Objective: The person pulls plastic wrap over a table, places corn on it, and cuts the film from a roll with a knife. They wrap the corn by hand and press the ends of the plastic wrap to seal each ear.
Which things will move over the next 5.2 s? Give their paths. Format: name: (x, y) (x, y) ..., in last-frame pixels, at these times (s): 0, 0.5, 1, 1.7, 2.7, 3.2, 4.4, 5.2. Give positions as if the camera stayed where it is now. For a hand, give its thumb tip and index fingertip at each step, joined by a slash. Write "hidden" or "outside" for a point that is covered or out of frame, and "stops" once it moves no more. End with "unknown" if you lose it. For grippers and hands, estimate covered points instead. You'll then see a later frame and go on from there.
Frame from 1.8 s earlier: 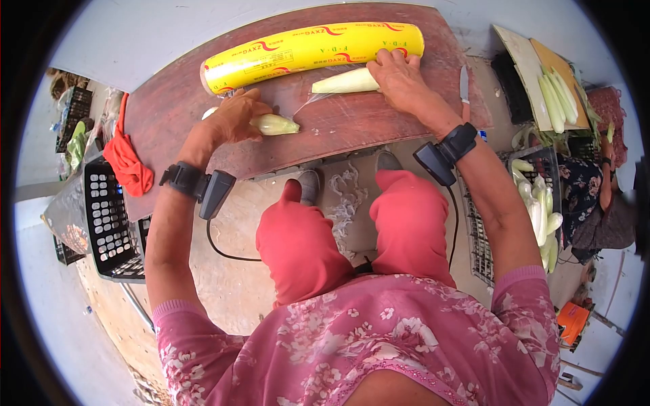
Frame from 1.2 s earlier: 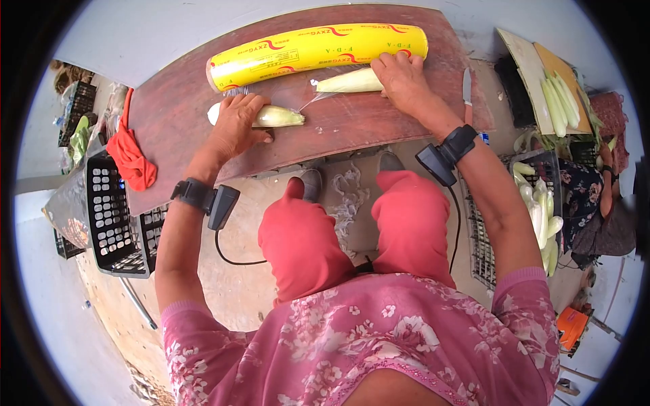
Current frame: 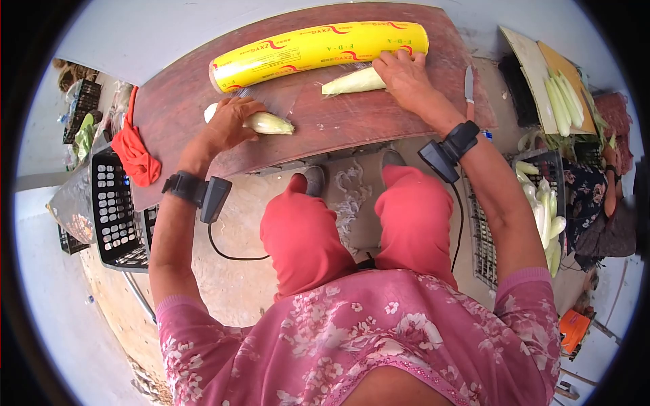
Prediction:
pale ear of corn: (250, 121) (249, 121) (256, 125) (249, 129) (252, 130) (252, 134) (254, 136) (253, 145)
left hand: (251, 141)/(264, 113) (253, 139)/(265, 112) (264, 141)/(273, 114) (265, 145)/(262, 117) (235, 148)/(223, 128) (222, 152)/(219, 130) (216, 137)/(221, 131) (235, 159)/(225, 143)
right hand: (391, 80)/(379, 70) (390, 90)/(380, 59) (324, 79)/(308, 67) (283, 140)/(275, 114) (287, 139)/(280, 117) (290, 144)/(284, 119) (291, 147)/(283, 121) (297, 153)/(283, 127)

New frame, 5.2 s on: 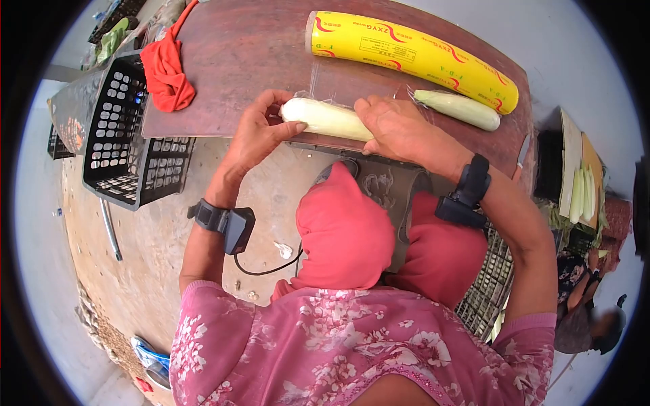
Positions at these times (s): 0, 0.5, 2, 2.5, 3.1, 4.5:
pale ear of corn: (329, 119) (331, 126) (326, 131) (326, 128) (326, 128) (354, 133)
left hand: (303, 125)/(296, 102) (308, 103)/(302, 108) (297, 105)/(296, 116) (293, 92)/(291, 100) (296, 107)/(287, 102) (313, 141)/(327, 113)
right hand: (370, 147)/(369, 115) (367, 154)/(370, 121) (368, 150)/(340, 111) (369, 150)/(342, 108) (370, 150)/(343, 108) (406, 142)/(407, 122)

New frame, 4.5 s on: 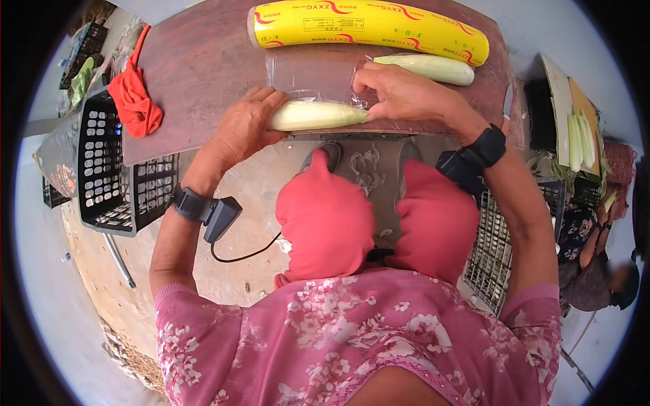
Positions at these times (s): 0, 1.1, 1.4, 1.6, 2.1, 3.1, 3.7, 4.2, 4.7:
pale ear of corn: (316, 115) (317, 113) (307, 112) (310, 112) (301, 103) (292, 99) stops
left hand: (278, 132)/(285, 101) (277, 131)/(287, 100) (277, 132)/(288, 100) (274, 134)/(282, 98) (276, 127)/(268, 89) (265, 119)/(270, 84) (241, 83)/(247, 75) (275, 69)/(264, 74) (270, 71)/(269, 74)
right hand: (371, 112)/(368, 92) (379, 130)/(384, 110) (344, 129)/(343, 102) (347, 129)/(350, 105) (348, 118)/(358, 103) (319, 122)/(315, 91) (323, 115)/(317, 85) (323, 116)/(316, 88) (324, 118)/(310, 82)

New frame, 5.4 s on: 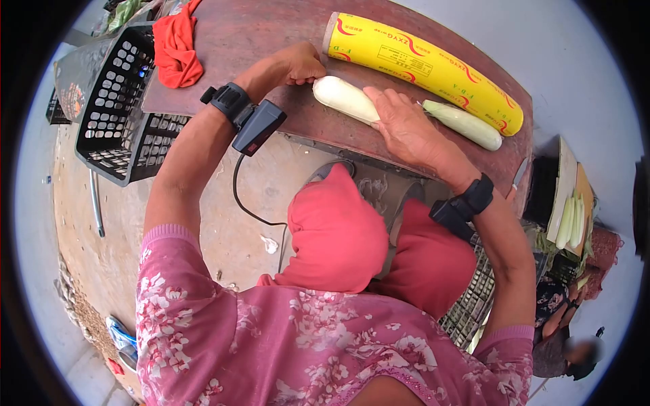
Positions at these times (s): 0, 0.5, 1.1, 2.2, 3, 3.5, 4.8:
pale ear of corn: (354, 103) (358, 100) (361, 95) (365, 94) (387, 103) stops
left hand: (320, 76)/(315, 81) (320, 76)/(315, 80) (305, 82)/(306, 76) (317, 80)/(309, 81) (370, 122)/(384, 80) (376, 118)/(382, 81) (371, 115)/(377, 85)
right hand: (376, 126)/(370, 90) (374, 126)/(368, 86) (378, 116)/(373, 85) (381, 112)/(371, 84) (416, 100)/(414, 81) (417, 80)/(429, 41) (419, 73)/(429, 30)

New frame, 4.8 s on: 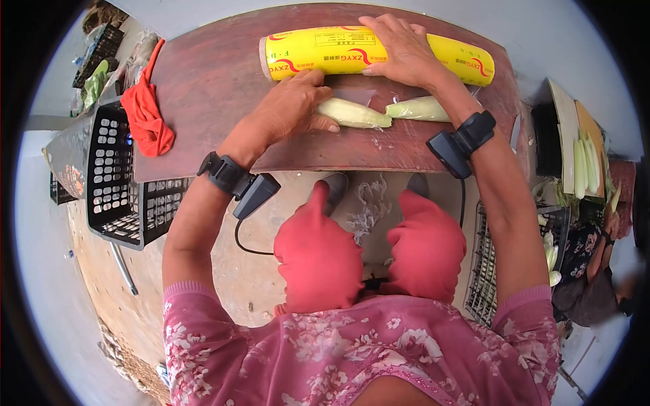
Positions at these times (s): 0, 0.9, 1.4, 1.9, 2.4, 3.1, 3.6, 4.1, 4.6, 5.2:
pale ear of corn: (341, 112) (332, 99) (334, 99) (333, 112) stops
pale ear of corn: (433, 109) (433, 109) (433, 109) (433, 109) (433, 109) (433, 109) (433, 109) (446, 117) (451, 122) (453, 118)
left hand: (331, 129)/(328, 97) (353, 124)/(342, 86) (358, 123)/(339, 96) (355, 136)/(337, 106) (356, 136)/(340, 105) (361, 128)/(337, 101) (361, 128)/(336, 101) (358, 140)/(337, 101) (358, 137)/(338, 101) (356, 135)/(337, 102)
right hand: (369, 68)/(361, 20) (369, 66)/(361, 24) (370, 66)/(361, 24) (369, 68)/(364, 25) (369, 57)/(366, 20) (381, 62)/(371, 31) (420, 146)/(419, 108) (430, 125)/(427, 108) (436, 141)/(435, 121) (443, 138)/(435, 105)

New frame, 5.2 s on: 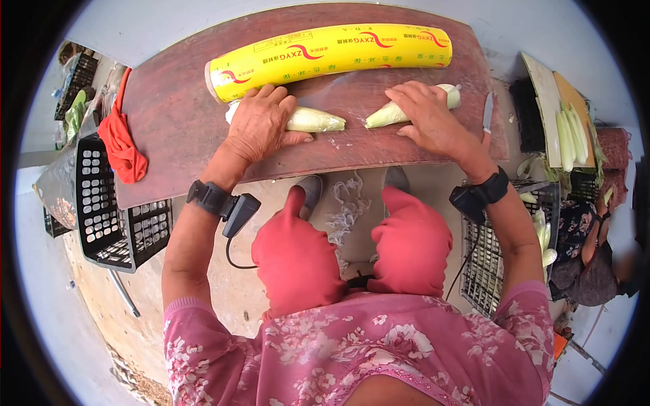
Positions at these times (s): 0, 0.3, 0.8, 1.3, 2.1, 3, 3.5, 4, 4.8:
small knife with a pink handle: (486, 128) (486, 128) (490, 130) (443, 144) (362, 138) (347, 120) (344, 123) (376, 187) (470, 113)
right hand: (404, 128)/(390, 95) (439, 119)/(440, 90) (480, 135)/(493, 131) (447, 161)/(449, 144) (383, 142)/(381, 129) (364, 116)/(356, 100) (363, 122)/(358, 112) (397, 177)/(389, 168) (468, 115)/(474, 109)

